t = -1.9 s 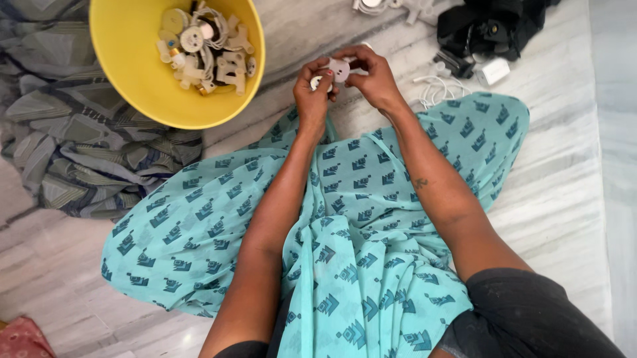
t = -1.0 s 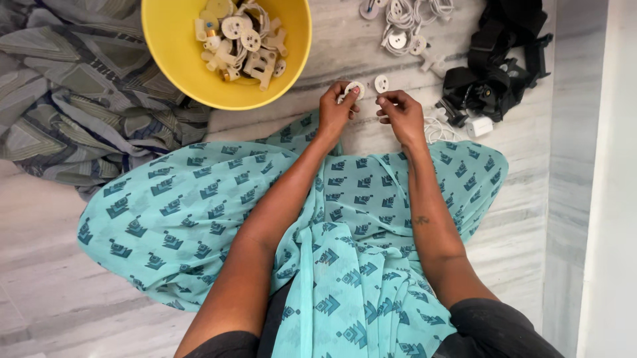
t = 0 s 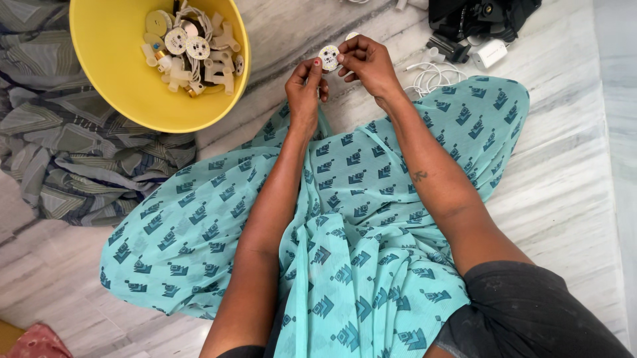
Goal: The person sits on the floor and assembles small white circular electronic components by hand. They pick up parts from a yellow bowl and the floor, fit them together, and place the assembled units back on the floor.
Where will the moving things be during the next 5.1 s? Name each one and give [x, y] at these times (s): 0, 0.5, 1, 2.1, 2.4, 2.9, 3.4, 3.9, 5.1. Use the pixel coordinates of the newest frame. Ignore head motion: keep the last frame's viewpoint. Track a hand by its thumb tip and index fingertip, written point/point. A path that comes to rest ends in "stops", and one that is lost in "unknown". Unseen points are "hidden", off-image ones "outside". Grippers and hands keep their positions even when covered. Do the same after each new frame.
round disc with purple back: [329, 58] [332, 57] [207, 12] [189, 17] stops
white round disc: hidden hidden hidden [328, 61] [329, 60] [328, 59] [325, 62] [325, 63] [166, 22]
left hand: [317, 61]/[325, 66] [320, 60]/[329, 65] [317, 65]/[317, 48] [322, 64]/[318, 53] [319, 66]/[319, 52] [319, 62]/[323, 62] [316, 61]/[321, 63] [318, 62]/[324, 66] [309, 55]/[314, 63]
right hand: [340, 55]/[340, 52] [343, 56]/[338, 49] [308, 42]/[300, 23] [338, 57]/[335, 46] [339, 56]/[335, 46] [335, 55]/[334, 52] [331, 66]/[332, 61] [332, 67]/[333, 63] [320, 57]/[320, 56]

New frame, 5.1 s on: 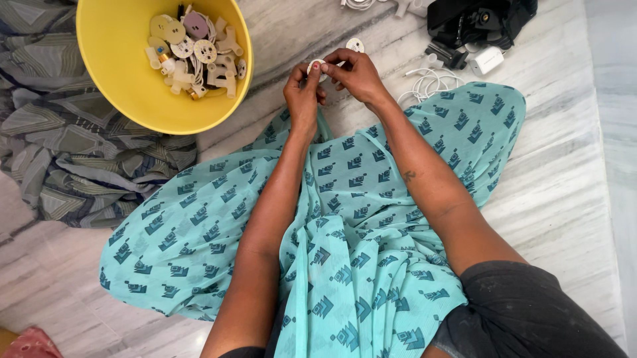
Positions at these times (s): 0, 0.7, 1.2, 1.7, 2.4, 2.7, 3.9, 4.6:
white round disc: [317, 68] [322, 66] [331, 66] [350, 74] [179, 63] stops
white round disc: hidden hidden hidden [317, 77] [330, 69] [329, 73] [339, 72] hidden
left hand: [314, 65]/[319, 73] [313, 66]/[320, 69] [317, 71]/[322, 73] [318, 72]/[320, 64] [317, 66]/[324, 58] [321, 67]/[329, 72] [317, 70]/[325, 70] [306, 65]/[312, 42]
right hand: [325, 66]/[325, 65] [328, 64]/[328, 60] [343, 68]/[343, 60] [344, 71]/[342, 61] [337, 65]/[335, 62] [337, 71]/[339, 58] [340, 66]/[339, 59] [331, 84]/[330, 82]

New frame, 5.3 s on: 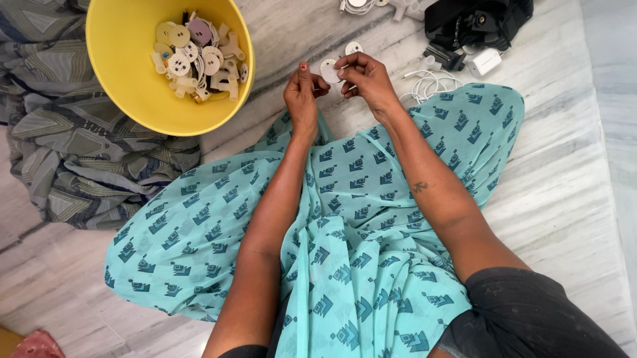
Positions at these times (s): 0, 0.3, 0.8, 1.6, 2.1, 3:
left hand: [303, 63]/[315, 80] [334, 79]/[333, 65] [317, 69]/[324, 68] [312, 71]/[324, 77] [279, 147]/[270, 145] [271, 178]/[276, 169]
right hand: [341, 71]/[338, 66] [345, 65]/[341, 65] [338, 70]/[336, 72] [331, 70]/[330, 69] [370, 56]/[366, 56] [374, 65]/[373, 67]

